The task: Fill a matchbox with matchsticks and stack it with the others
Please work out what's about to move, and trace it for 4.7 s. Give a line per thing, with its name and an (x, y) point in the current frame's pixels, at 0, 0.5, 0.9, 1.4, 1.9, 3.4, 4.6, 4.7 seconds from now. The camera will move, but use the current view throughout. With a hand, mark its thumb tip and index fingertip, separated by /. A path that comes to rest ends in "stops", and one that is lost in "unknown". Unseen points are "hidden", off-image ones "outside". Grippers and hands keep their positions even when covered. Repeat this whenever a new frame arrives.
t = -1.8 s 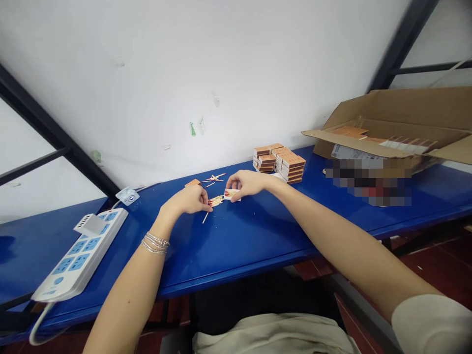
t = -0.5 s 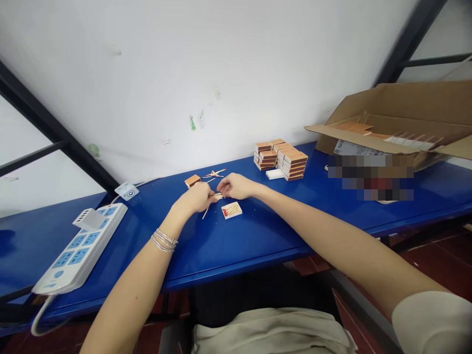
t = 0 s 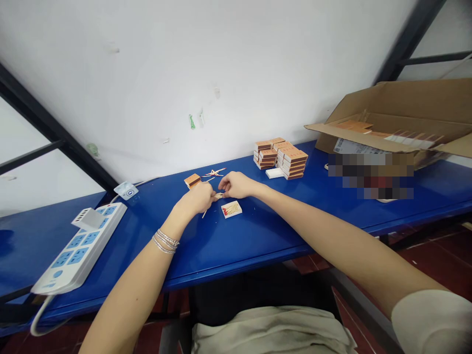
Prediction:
bunch of matchsticks: (218, 196) (217, 198) (216, 197) (216, 196) (217, 196) (230, 206) stops
left hand: (216, 198)/(211, 205) (213, 203)/(205, 203) (214, 202)/(208, 194) (215, 202)/(214, 199) (211, 196)/(212, 198) (229, 208)/(221, 214) (226, 217)/(225, 204) (226, 216)/(226, 203)
right hand: (224, 199)/(219, 192) (225, 202)/(221, 195) (224, 202)/(218, 194) (218, 202)/(216, 194) (218, 196)/(218, 197) (237, 212)/(228, 203) (237, 216)/(233, 204) (235, 213)/(232, 201)

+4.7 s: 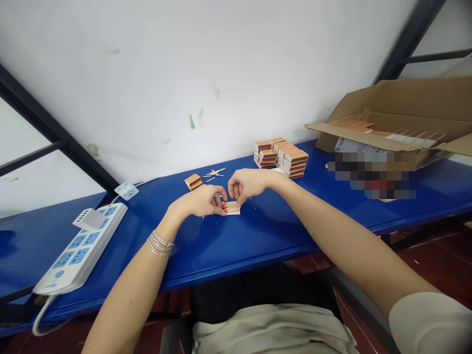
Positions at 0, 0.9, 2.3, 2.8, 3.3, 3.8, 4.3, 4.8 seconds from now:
left hand: (226, 215)/(226, 203) (228, 206)/(221, 195) (220, 216)/(224, 218) (222, 218)/(223, 218) (217, 217)/(220, 216) (213, 214)/(216, 215) (212, 209)/(214, 211) (218, 190)/(217, 191)
right hand: (235, 212)/(232, 200) (237, 211)/(231, 199) (239, 197)/(237, 200) (238, 197)/(235, 195) (241, 203)/(239, 203) (243, 198)/(239, 200) (231, 209)/(230, 207) (218, 186)/(219, 185)

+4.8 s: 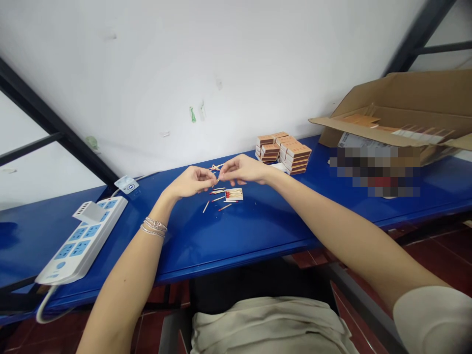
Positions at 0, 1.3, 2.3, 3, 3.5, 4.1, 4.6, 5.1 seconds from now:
single matchstick: (206, 206) (206, 206) (206, 206) (206, 206) (206, 206) (206, 206) (203, 199) (208, 193)
left hand: (218, 184)/(217, 186) (220, 197)/(219, 192) (220, 194)/(220, 197) (215, 186)/(213, 191) (223, 190)/(221, 192) (214, 207)/(204, 206) (205, 198)/(206, 200) (208, 192)/(216, 187)
right hand: (219, 180)/(220, 180) (235, 193)/(235, 190) (239, 200)/(233, 191) (229, 201)/(222, 186) (232, 196)/(225, 183) (221, 199)/(224, 194) (231, 188)/(228, 189) (228, 199)/(221, 203)

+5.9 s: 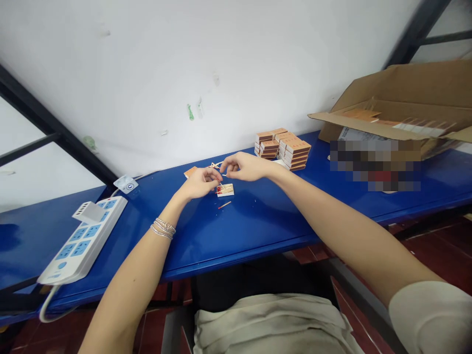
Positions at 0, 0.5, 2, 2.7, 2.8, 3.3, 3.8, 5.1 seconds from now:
bunch of matchsticks: (226, 189) (226, 189) (226, 188) (226, 188) (226, 188) (227, 188) (226, 187) (224, 179)
left hand: (219, 185)/(222, 183) (223, 187)/(222, 186) (226, 192)/(220, 187) (228, 190)/(224, 189) (229, 190)/(225, 189) (227, 191)/(225, 189) (226, 198)/(220, 186) (232, 195)/(215, 181)
right hand: (230, 177)/(220, 175) (231, 179)/(229, 176) (234, 185)/(233, 183) (233, 194)/(233, 187) (232, 194)/(232, 187) (232, 190)/(233, 186) (231, 195)/(226, 183) (225, 188)/(224, 180)

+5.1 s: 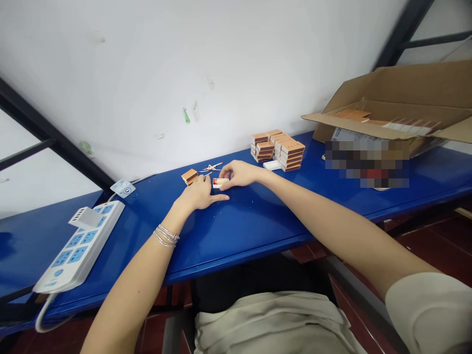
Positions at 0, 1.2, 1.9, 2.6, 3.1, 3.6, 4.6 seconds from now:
left hand: (229, 197)/(213, 183) (224, 189)/(218, 189) (223, 187)/(219, 191) (219, 184)/(214, 182) (219, 184)/(215, 183) (221, 183)/(216, 183) (222, 184)/(217, 188)
right hand: (222, 190)/(221, 181) (224, 203)/(218, 184) (221, 202)/(219, 179) (223, 194)/(219, 169) (228, 186)/(224, 165) (228, 188)/(228, 168) (221, 196)/(218, 176)

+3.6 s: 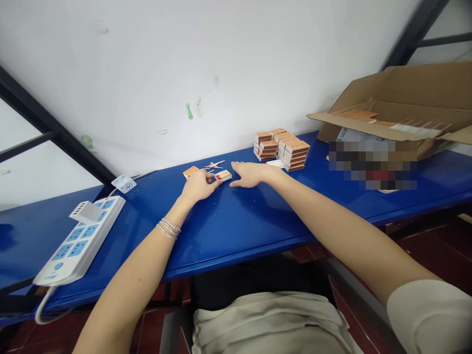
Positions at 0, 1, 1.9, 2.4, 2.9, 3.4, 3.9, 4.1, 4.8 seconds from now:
white matchbox tray: (223, 176) (223, 179) (223, 178) (231, 175) (229, 174) (220, 164) (220, 168) (221, 169) (225, 167)
orange matchbox sleeve: (190, 172) (190, 172) (194, 171) (211, 170) (205, 170) (204, 170) (206, 171) (207, 173) (210, 182)
bunch of matchsticks: (223, 175) (223, 178) (223, 177) (231, 174) (229, 173) (220, 163) (220, 167) (220, 167) (225, 166)
left hand: (223, 181)/(218, 181) (224, 182)/(219, 186) (198, 175)/(193, 167) (214, 174)/(214, 162) (203, 164)/(212, 164) (193, 156)/(209, 167) (192, 157)/(211, 167) (198, 156)/(213, 167) (215, 173)/(215, 180)
right hand: (230, 186)/(230, 166) (223, 194)/(220, 174) (226, 189)/(216, 167) (235, 178)/(229, 167) (233, 177)/(226, 165) (224, 170)/(219, 162) (220, 177)/(218, 167) (217, 167)/(217, 166) (224, 167)/(224, 165)

